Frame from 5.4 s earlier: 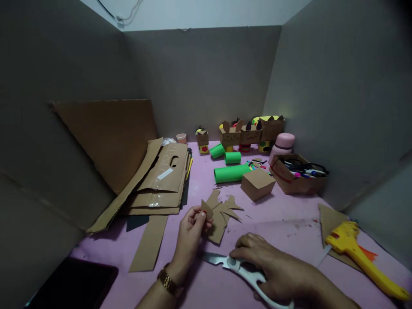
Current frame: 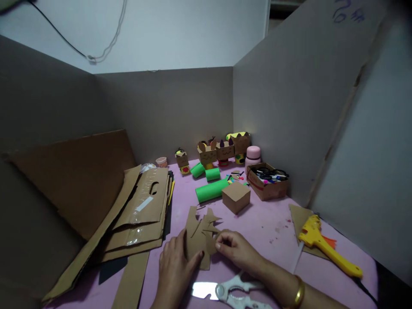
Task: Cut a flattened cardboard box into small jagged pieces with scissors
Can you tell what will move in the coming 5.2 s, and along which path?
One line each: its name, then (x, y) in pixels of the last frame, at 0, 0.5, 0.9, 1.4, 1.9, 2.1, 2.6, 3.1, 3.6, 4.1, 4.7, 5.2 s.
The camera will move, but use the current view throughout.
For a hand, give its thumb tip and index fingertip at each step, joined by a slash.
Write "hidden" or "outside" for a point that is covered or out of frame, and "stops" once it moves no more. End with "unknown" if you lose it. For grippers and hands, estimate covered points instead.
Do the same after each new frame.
white-handled scissors: (229, 293) (229, 293) (229, 293) (229, 293) (229, 293) (229, 293) (227, 289) (222, 291) (228, 293) (221, 236) (212, 252) (212, 254)
small rounded cardboard piece: (212, 244) (208, 245) (207, 247) (206, 247) (205, 248) (205, 249) (199, 247) (188, 242) (174, 233) (182, 241) (190, 249) (190, 248)
left hand: (195, 250)/(184, 232) (197, 245)/(196, 236) (207, 248)/(205, 253) (208, 247)/(207, 253) (209, 249)/(210, 253) (209, 249)/(209, 254) (202, 243)/(201, 251) (189, 240)/(188, 247) (175, 234)/(173, 236) (182, 240)/(178, 245) (192, 246)/(189, 253) (195, 245)/(194, 251)
right hand: (215, 246)/(218, 250) (211, 246)/(215, 254) (210, 252)/(215, 255) (210, 252)/(215, 257) (211, 253)/(213, 260) (211, 252)/(212, 262) (242, 291)/(235, 279) (245, 294)/(235, 293) (253, 297)/(232, 289) (227, 262)/(214, 237) (219, 286)/(208, 252) (216, 288)/(206, 255)

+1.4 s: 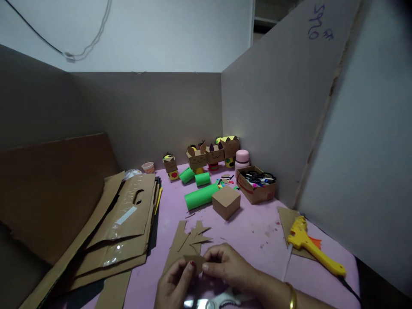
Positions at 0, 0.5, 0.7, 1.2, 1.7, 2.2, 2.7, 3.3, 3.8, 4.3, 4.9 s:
white-handled scissors: (216, 302) (216, 302) (216, 302) outside outside outside (213, 249) (203, 271) stops
small rounded cardboard piece: (194, 262) (194, 263) (194, 265) (187, 263) (175, 258) (159, 249) (168, 258) (176, 267) stops
left hand: (196, 263)/(196, 269) (198, 264)/(199, 269) (198, 265)/(198, 270) (190, 259)/(190, 267) (176, 255)/(175, 263) (160, 251)/(158, 252) (168, 257)/(163, 263) (179, 264)/(175, 272) (182, 262)/(181, 270) stops
right hand: (199, 269)/(204, 273) (200, 269)/(202, 276) (200, 268)/(201, 278) outside/(226, 296) outside outside/(224, 308) (217, 279)/(204, 250) (209, 308)/(197, 268) outside/(195, 272) (207, 305)/(199, 274) (209, 302)/(200, 273)

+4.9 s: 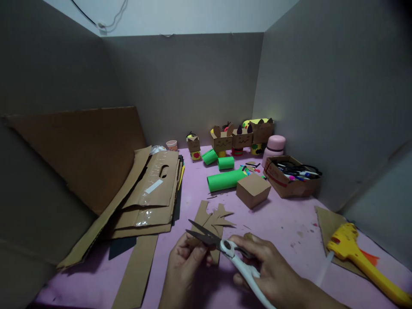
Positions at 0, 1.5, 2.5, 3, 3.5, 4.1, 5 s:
white-handled scissors: (232, 254) (232, 244) (231, 249) (231, 249) (231, 250) (233, 248) (237, 242)
small rounded cardboard piece: (202, 242) (200, 228) (205, 238) (205, 239) (205, 240) (207, 238) (204, 233)
left hand: (209, 242)/(207, 245) (201, 230)/(201, 226) (212, 242)/(213, 244) (214, 242)/(215, 243) (213, 242)/(215, 245) (212, 239)/(215, 245) (212, 236)/(212, 244)
right hand: (235, 284)/(225, 254) (230, 271)/(219, 241) (232, 274)/(222, 236) (232, 276)/(222, 238) (231, 274)/(221, 240) (234, 273)/(224, 243) (238, 261)/(227, 240)

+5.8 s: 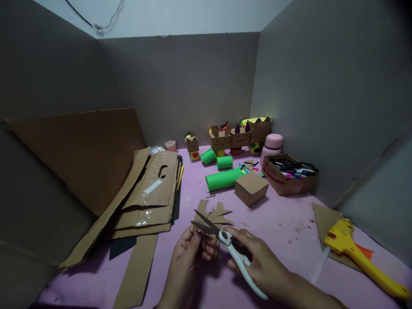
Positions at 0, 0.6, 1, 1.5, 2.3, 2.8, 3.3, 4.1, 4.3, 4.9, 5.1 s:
small rounded cardboard piece: (202, 232) (202, 237) (202, 239) (203, 239) (204, 241) (205, 238) (202, 237) stops
left hand: (204, 230)/(208, 235) (209, 235)/(210, 236) (210, 236)/(211, 230) (214, 239)/(212, 226) (213, 239)/(212, 234) (211, 236)/(209, 229) (199, 229)/(205, 241) (202, 233)/(199, 230) (199, 232)/(194, 227) (206, 233)/(203, 229) (206, 233)/(202, 231)
right hand: (230, 265)/(222, 231) (230, 267)/(221, 234) (230, 269)/(222, 235) (230, 269)/(221, 237) (232, 266)/(222, 237) (234, 264)/(222, 239) (231, 262)/(221, 234) (231, 261)/(221, 233) (233, 269)/(222, 236) stops

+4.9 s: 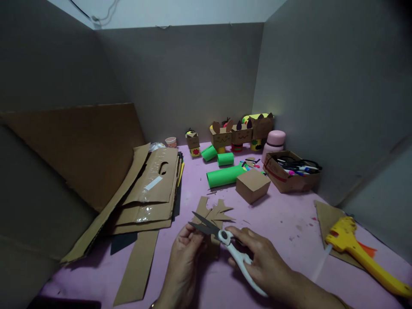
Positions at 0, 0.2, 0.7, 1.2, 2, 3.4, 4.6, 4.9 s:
white-handled scissors: (230, 243) (230, 243) (236, 236) (237, 233) (233, 233) (228, 231) stops
small rounded cardboard piece: (202, 233) (202, 234) (207, 230) (202, 229) (203, 233) (183, 212) (183, 220) hidden
black-framed eyeglasses: (301, 164) (301, 164) (301, 164) (301, 164) (301, 164) (297, 154) (295, 151) (225, 225)
left hand: (207, 230)/(204, 226) (206, 230)/(203, 228) (209, 232)/(201, 218) (205, 230)/(197, 233) (204, 227)/(200, 226) (184, 216)/(183, 211) (183, 219)/(178, 209) (197, 231)/(189, 210)
right hand: (233, 262)/(223, 234) (234, 264)/(223, 234) (234, 253)/(224, 224) (234, 250)/(225, 221) (240, 250)/(227, 221) (302, 155)/(305, 151) (299, 154)/(299, 154) (239, 212)/(244, 221)

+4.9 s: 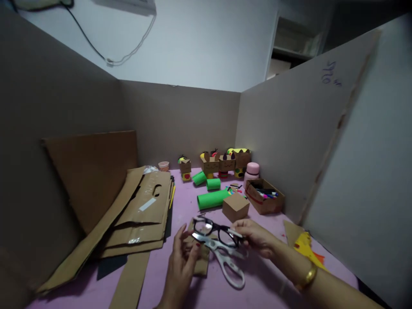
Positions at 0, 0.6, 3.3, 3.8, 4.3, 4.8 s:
white-handled scissors: (219, 251) (219, 251) (219, 251) (217, 249) (229, 243) (230, 240)
small rounded cardboard piece: hidden hidden hidden hidden (205, 239) (222, 258)
black-framed eyeglasses: (218, 231) (202, 271) hidden hidden hidden hidden
left hand: (194, 242)/(186, 226) (188, 243)/(190, 238) (185, 265)/(176, 238) (184, 238)/(184, 241) (206, 237)/(206, 237) (222, 250)/(223, 255)
right hand: (227, 227)/(232, 235) (222, 256)/(226, 262) (234, 260)/(226, 239) (233, 263)/(223, 247) (221, 256)/(223, 244) (222, 256)/(226, 240)

